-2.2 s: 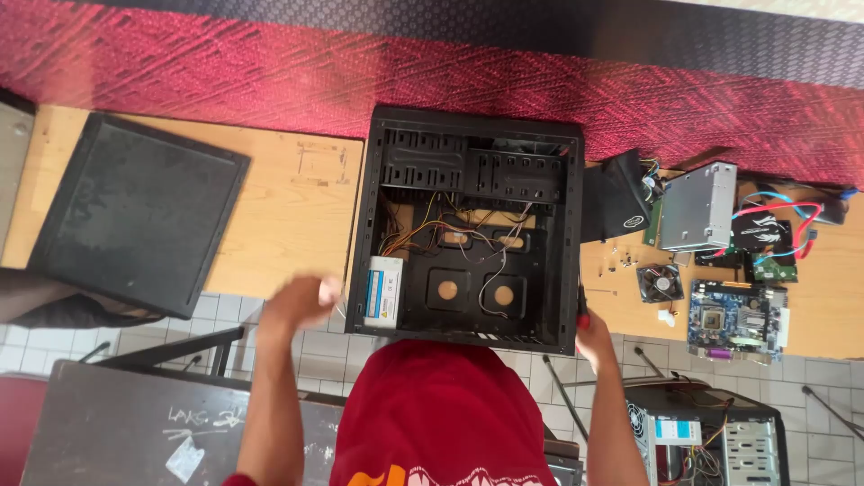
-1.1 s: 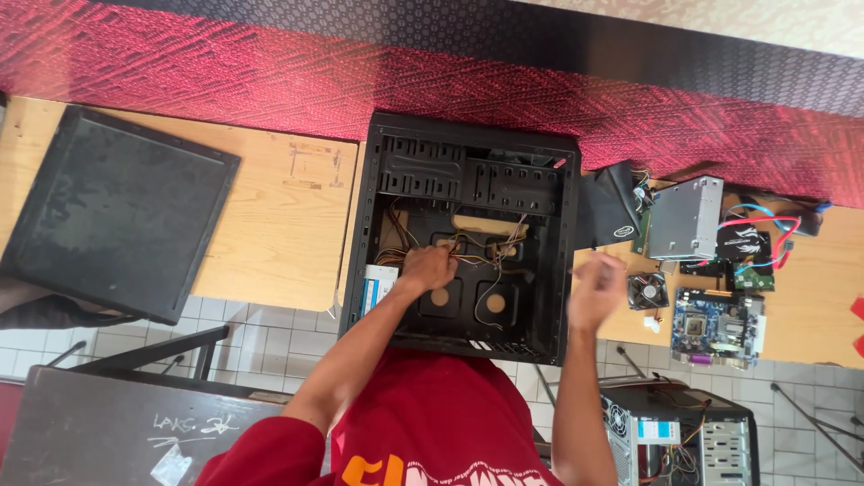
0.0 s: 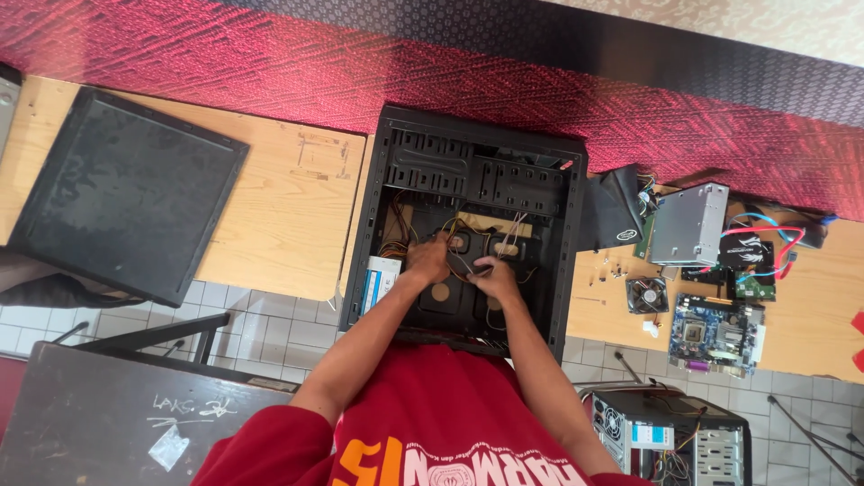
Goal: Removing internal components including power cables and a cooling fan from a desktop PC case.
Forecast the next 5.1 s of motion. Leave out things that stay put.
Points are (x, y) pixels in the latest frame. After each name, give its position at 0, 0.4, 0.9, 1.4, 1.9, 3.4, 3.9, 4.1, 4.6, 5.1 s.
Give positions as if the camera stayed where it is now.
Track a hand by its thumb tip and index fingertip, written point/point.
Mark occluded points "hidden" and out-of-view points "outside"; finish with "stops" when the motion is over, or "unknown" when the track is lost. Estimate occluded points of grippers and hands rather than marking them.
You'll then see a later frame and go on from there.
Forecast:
multicolored power supply cable bundle: (435, 246) (442, 244) (449, 233) (455, 235) (457, 235) (468, 229) (468, 232) (467, 233) (460, 254) (443, 259)
left hand: (442, 264)/(446, 242) (441, 267)/(447, 233) (455, 256)/(456, 221) (453, 258)/(470, 234) (459, 246)/(462, 229) (470, 250)/(466, 240) (464, 246)/(462, 243) (462, 243)/(462, 237) (463, 264)/(467, 236) (465, 306)/(478, 283)
right hand: (467, 277)/(472, 263) (473, 269)/(490, 249) (477, 253)/(496, 248) (476, 258)/(492, 252) (486, 253)/(499, 241) (486, 230)/(486, 227) (493, 232)/(493, 229) (501, 237)/(501, 231) (483, 281)/(489, 261) (476, 255)/(470, 252)

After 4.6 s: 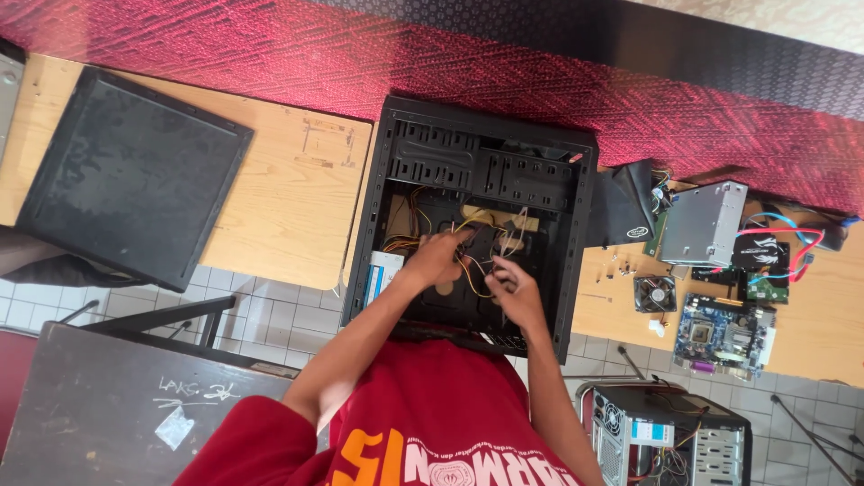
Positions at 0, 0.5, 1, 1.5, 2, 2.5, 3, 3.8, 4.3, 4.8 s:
multicolored power supply cable bundle: (464, 250) (447, 255) (446, 243) (441, 239) (447, 253) (438, 230) (431, 227) (460, 233) (453, 224) (427, 235)
thin pale front-panel wires: (517, 235) (517, 235) (517, 235) (517, 235) (517, 235) (531, 258) (518, 247) stops
left hand: (467, 261)/(472, 232) (467, 306)/(482, 281) (449, 211)/(434, 190) (433, 219)/(432, 212) (454, 263)/(463, 258) (425, 186)/(436, 188) (422, 188)/(429, 193) (444, 252)/(450, 207) (416, 242)/(422, 221) (416, 247)/(409, 246)
right hand: (487, 278)/(494, 257) (481, 251)/(475, 247) (483, 290)/(491, 279) (477, 287)/(487, 278) (485, 283)/(493, 269) (524, 258)/(530, 250) (482, 279)/(498, 256) (463, 235)/(470, 220) (468, 214)/(459, 209) (421, 199)/(419, 199)

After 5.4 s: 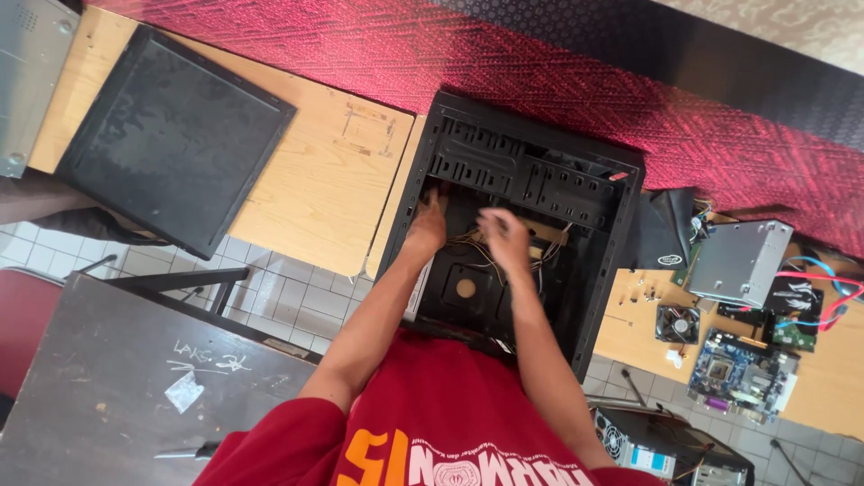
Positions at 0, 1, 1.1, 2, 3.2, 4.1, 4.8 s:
multicolored power supply cable bundle: (452, 236) (488, 246) (489, 246) (495, 240) (490, 229) (496, 225) (510, 233)
thin pale front-panel wires: (547, 254) (519, 245) (513, 257) (542, 264) (540, 257) (551, 255) (551, 255)
left hand: (438, 226)/(433, 184) (504, 268)/(489, 243) (501, 265)/(487, 239) (504, 249)/(495, 240) (488, 233)/(496, 228) (494, 231)/(497, 239) (506, 241)/(507, 252)
right hand: (490, 215)/(484, 207) (497, 265)/(500, 248) (504, 260)/(510, 252) (513, 261)/(512, 257) (499, 280)/(507, 266) (529, 247)/(532, 232) (520, 237)/(530, 234)

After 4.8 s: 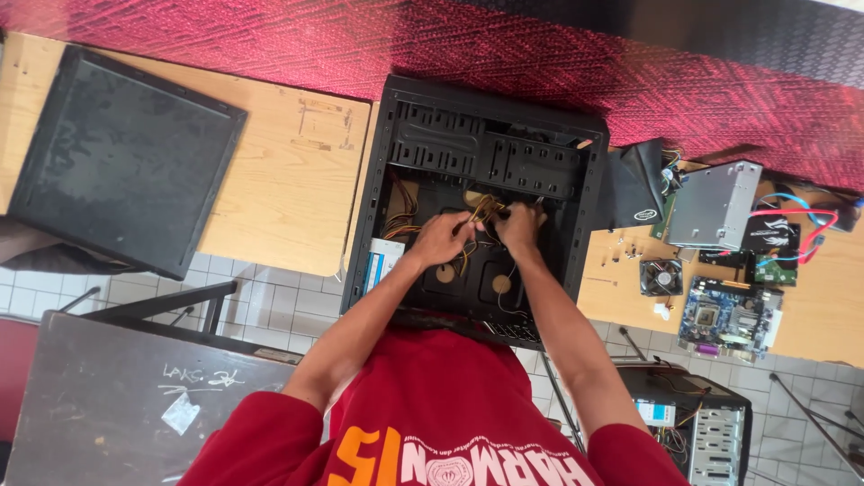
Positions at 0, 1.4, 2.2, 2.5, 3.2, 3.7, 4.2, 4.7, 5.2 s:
multicolored power supply cable bundle: (481, 213) (453, 217) (464, 210) (435, 208) (411, 188) (406, 179) (404, 181) (406, 188) (400, 201)
thin pale front-panel wires: (527, 243) (527, 243) (527, 243) (527, 243) (527, 243) (527, 243) (527, 243) (509, 225) (500, 239)
left hand: (473, 222)/(476, 233) (476, 336)/(483, 325) (467, 274)/(462, 228) (426, 240)/(429, 198) (409, 172)/(398, 171) (409, 170)/(401, 169) (411, 185)/(402, 179) (434, 195)/(404, 170) (462, 329)/(448, 326)
right hand: (493, 215)/(503, 211) (514, 206)/(516, 206) (476, 211)/(485, 209) (439, 213)/(429, 207) (463, 229)/(497, 214) (436, 197)/(443, 179) (419, 186)/(426, 178) (498, 235)/(527, 227) (501, 240)/(498, 232)

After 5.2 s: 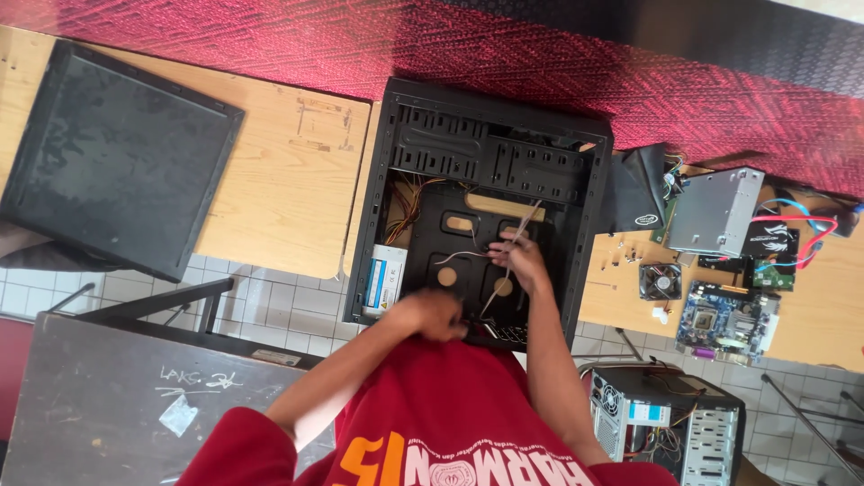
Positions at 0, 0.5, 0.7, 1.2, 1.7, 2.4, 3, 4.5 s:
thin pale front-panel wires: (512, 251) (500, 250) (493, 250) (536, 275) (541, 289) (516, 200) (507, 206) (514, 212)
left hand: (467, 335)/(452, 331) (463, 341)/(449, 338) (469, 338)/(452, 336) (468, 332)/(454, 331) (532, 267)/(561, 234) (491, 192)/(496, 191) (482, 179)/(483, 171) (489, 193)/(481, 193)
right hand: (506, 244)/(503, 235) (496, 228)/(486, 228) (487, 227)/(479, 225) (524, 250)/(514, 248) (534, 294)/(532, 279) (530, 206)/(531, 199) (537, 187)/(543, 185) (655, 295)/(663, 293)

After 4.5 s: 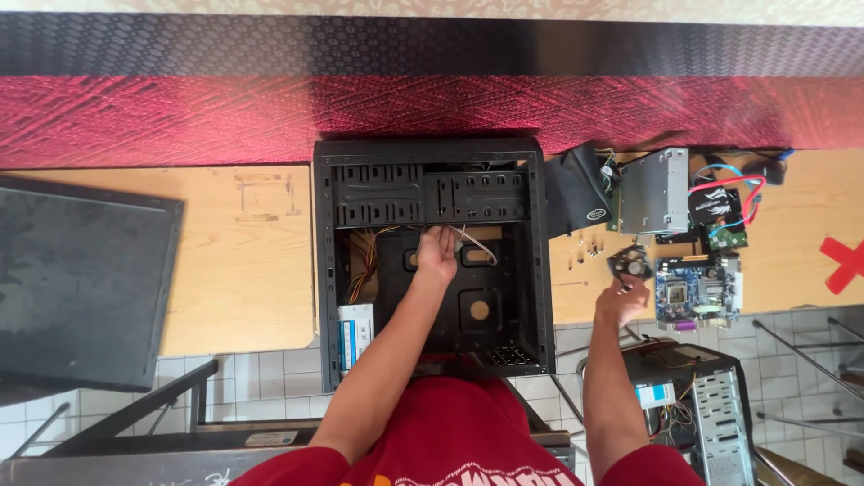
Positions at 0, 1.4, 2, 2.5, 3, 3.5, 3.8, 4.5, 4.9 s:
thin pale front-panel wires: (466, 238) (443, 304) (430, 247) (476, 277) (498, 212) (440, 202) (434, 189) (441, 181) (440, 182)
small black cooling fan: (630, 266) (416, 263) (314, 285) (320, 278) (330, 273) (328, 276) (329, 274) (332, 277) (339, 284)
left hand: (440, 222)/(433, 223) (434, 278)/(416, 227) (328, 295)/(303, 264) (333, 288)/(310, 255) (341, 290)/(318, 245) (339, 287)/(315, 248) (340, 286)/(317, 248) (343, 287)/(319, 244) (352, 292)/(328, 245)
right hand: (620, 281)/(626, 278) (452, 279)/(449, 276) (415, 229)/(421, 234) (463, 279)/(454, 280) (519, 200)/(510, 208) (452, 164)/(444, 165) (431, 183)/(443, 164) (426, 177)/(431, 172) (421, 175)/(424, 172)

